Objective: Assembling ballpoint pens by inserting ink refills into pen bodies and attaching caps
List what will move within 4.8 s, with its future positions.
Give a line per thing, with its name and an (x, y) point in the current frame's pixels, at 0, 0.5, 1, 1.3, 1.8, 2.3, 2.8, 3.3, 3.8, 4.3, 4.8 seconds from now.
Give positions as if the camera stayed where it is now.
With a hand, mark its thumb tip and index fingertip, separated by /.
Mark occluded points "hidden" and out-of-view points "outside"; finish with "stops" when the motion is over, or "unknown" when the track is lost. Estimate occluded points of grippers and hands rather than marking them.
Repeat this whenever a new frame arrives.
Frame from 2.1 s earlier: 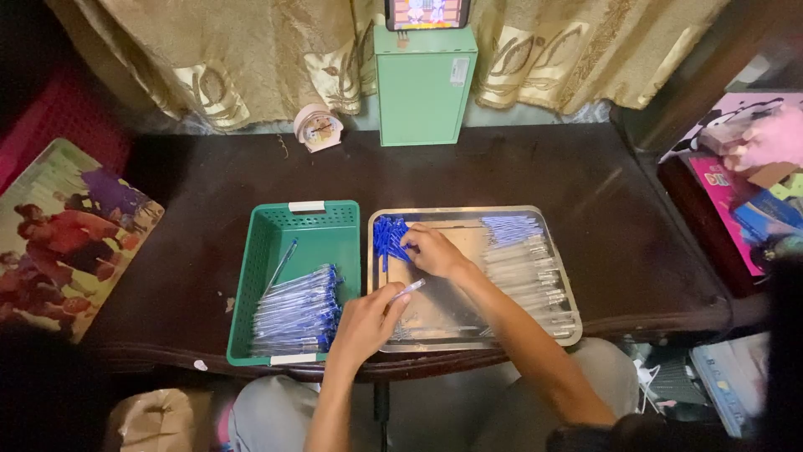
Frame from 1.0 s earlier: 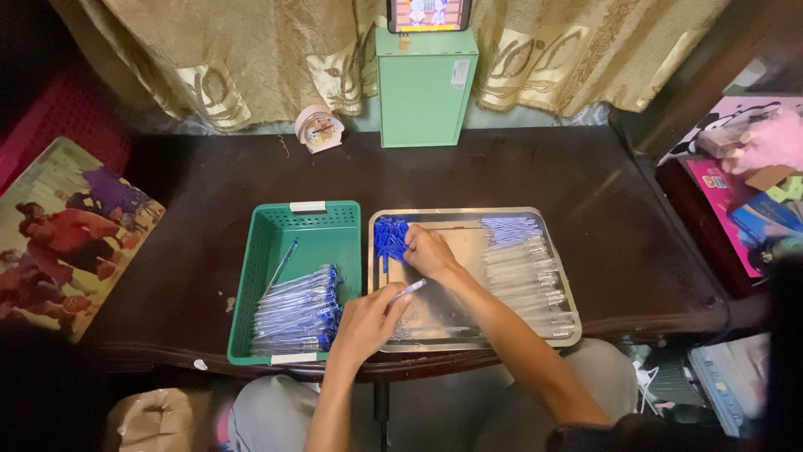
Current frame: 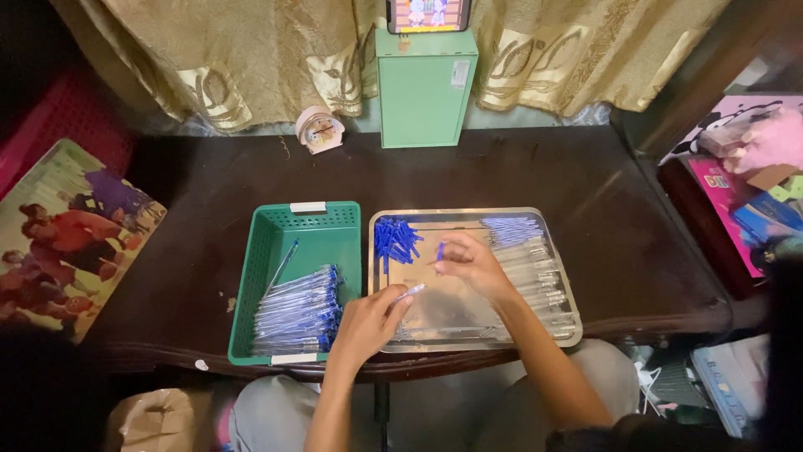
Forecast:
blue pen cap: (440, 251) (444, 274) (447, 276) (446, 280) (439, 288) (433, 288) (424, 292) (420, 295) (416, 294) (418, 293) (408, 287)
right hand: (437, 269)/(439, 236) (439, 278)/(446, 261) (439, 282)/(451, 265) (439, 285)/(453, 268) (433, 293)/(444, 280) (427, 298)/(435, 269) (421, 300)/(428, 275) (431, 292)/(423, 280) (425, 297)/(421, 281) (430, 292)/(420, 283) (454, 276)/(447, 258)

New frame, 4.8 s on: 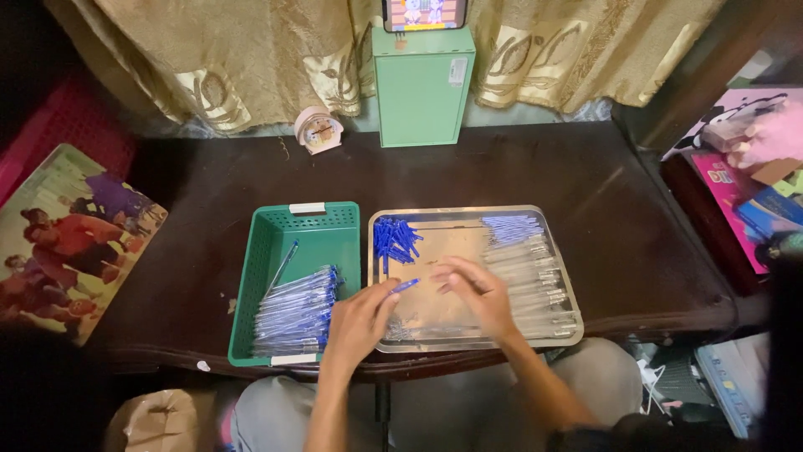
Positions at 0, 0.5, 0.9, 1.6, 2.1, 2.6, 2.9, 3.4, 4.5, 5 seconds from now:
clear pen barrel: (391, 291) (306, 291) hidden hidden hidden hidden hidden hidden hidden hidden
clear pen barrel: hidden hidden hidden hidden hidden hidden hidden hidden (419, 264) (398, 269)
left hand: (398, 296)/(400, 289) (316, 307)/(323, 292) (313, 309)/(319, 294) (402, 310)/(402, 296) (502, 306)/(504, 290) (516, 311)/(509, 298) (513, 310)/(507, 300) (513, 302)/(510, 300) (392, 300)/(416, 264) (390, 281)/(391, 274)
right hand: (453, 274)/(445, 256) (524, 246)/(516, 237) (514, 251)/(505, 244) (508, 253)/(499, 245) (504, 252)/(495, 246) (502, 253)/(493, 248) (500, 253)/(491, 249) (500, 254)/(492, 249) (476, 267)/(469, 260) (415, 328)/(400, 302)

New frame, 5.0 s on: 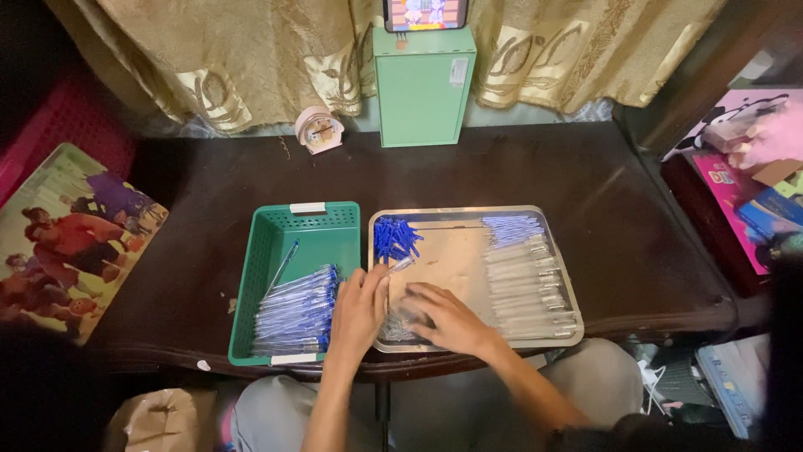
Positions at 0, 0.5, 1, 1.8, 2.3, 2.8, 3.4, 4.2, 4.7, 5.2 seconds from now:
clear pen barrel: (397, 267) (394, 270) (394, 273) (398, 280) (402, 285) (408, 291) stops
left hand: (389, 280)/(389, 273) (383, 280)/(387, 280) (386, 283)/(389, 278) (397, 288)/(397, 276) (401, 291)/(402, 280) (407, 296)/(406, 292) stops
right hand: (413, 327)/(399, 301) (406, 334)/(398, 318) (418, 328)/(414, 327) (427, 326)/(418, 321) (438, 318)/(427, 317) (436, 294)/(426, 292) (435, 291)/(428, 287) (431, 295)/(420, 276) (455, 262)/(443, 249) (516, 220)/(513, 221)

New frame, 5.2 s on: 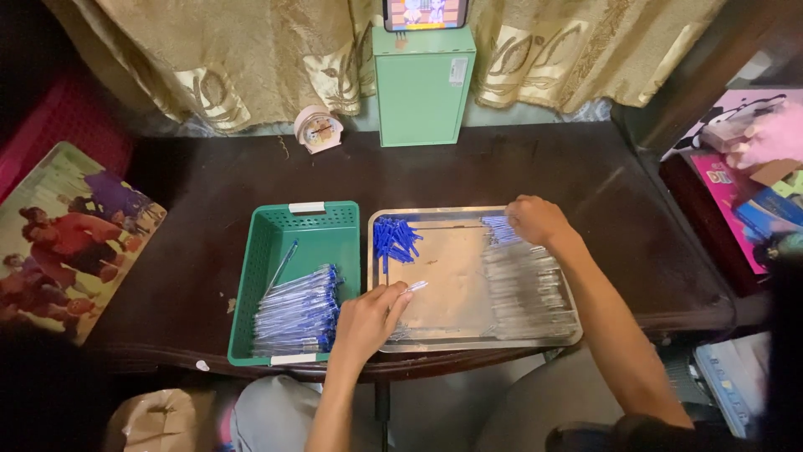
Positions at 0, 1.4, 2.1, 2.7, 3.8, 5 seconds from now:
thin ink refill: hidden (474, 234) (429, 284) hidden hidden hidden
right hand: (516, 220)/(513, 222) (477, 242)/(468, 238) (449, 288)/(424, 281) (445, 292)/(427, 285) (406, 235)/(401, 228) (413, 237)/(409, 236)

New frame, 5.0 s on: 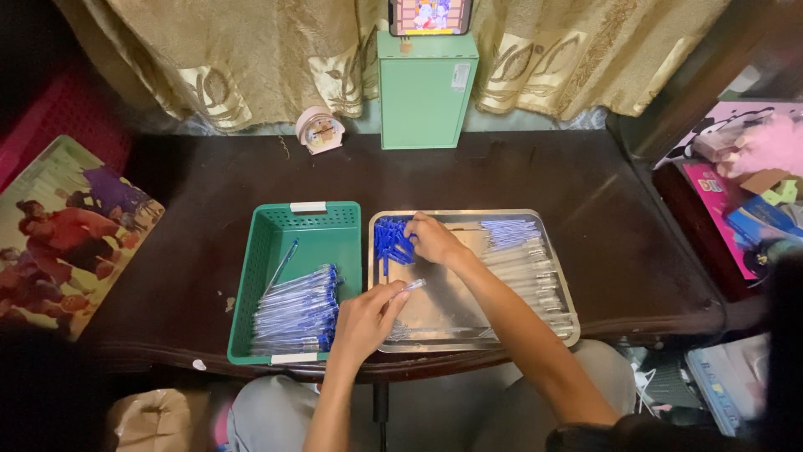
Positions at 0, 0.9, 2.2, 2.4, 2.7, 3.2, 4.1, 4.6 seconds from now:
blue pen cap: hidden hidden (411, 217) (427, 234) (447, 270) (442, 275) (416, 292) (417, 290)
right hand: (414, 239)/(410, 238) (410, 239)/(411, 236) (417, 229)/(417, 220) (426, 250)/(425, 237) (434, 282)/(440, 270) (430, 288)/(441, 257) (428, 289)/(422, 277) (419, 297)/(419, 272)

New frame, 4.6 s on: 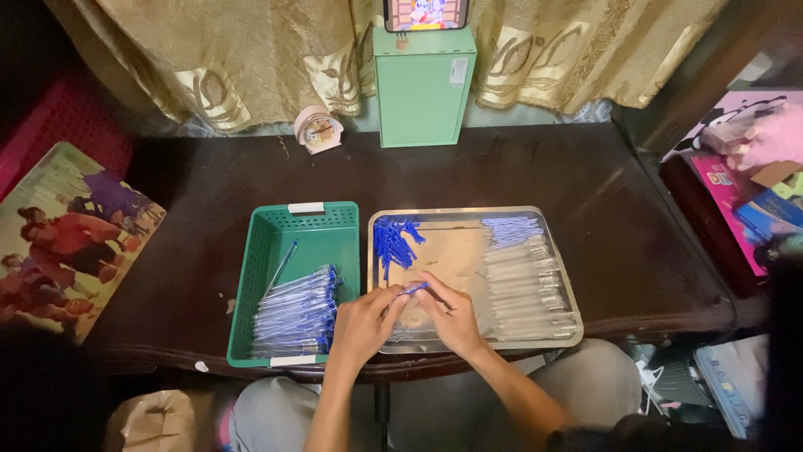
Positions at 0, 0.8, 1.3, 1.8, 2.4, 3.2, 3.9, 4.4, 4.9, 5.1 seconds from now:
clear pen barrel: (404, 293) (386, 290) (301, 293) hidden hidden hidden hidden hidden hidden hidden
clear pen barrel: hidden hidden hidden hidden hidden hidden hidden hidden (503, 265) (454, 261)
left hand: (406, 298)/(404, 292) (390, 294)/(393, 284) (308, 313)/(314, 294) (301, 317)/(305, 303) (363, 314)/(368, 295) (537, 306)/(537, 288) (527, 304)/(528, 299) (529, 306)/(530, 301) (490, 288)/(495, 278) (430, 279)/(448, 258)
right hand: (418, 294)/(418, 269) (479, 259)/(469, 249) (500, 258)/(493, 248) (504, 257)/(495, 249) (537, 252)/(528, 243) (541, 248)/(532, 243) (530, 251)/(521, 245) (533, 251)/(522, 246) (533, 251)/(524, 245) (514, 256)/(508, 251)

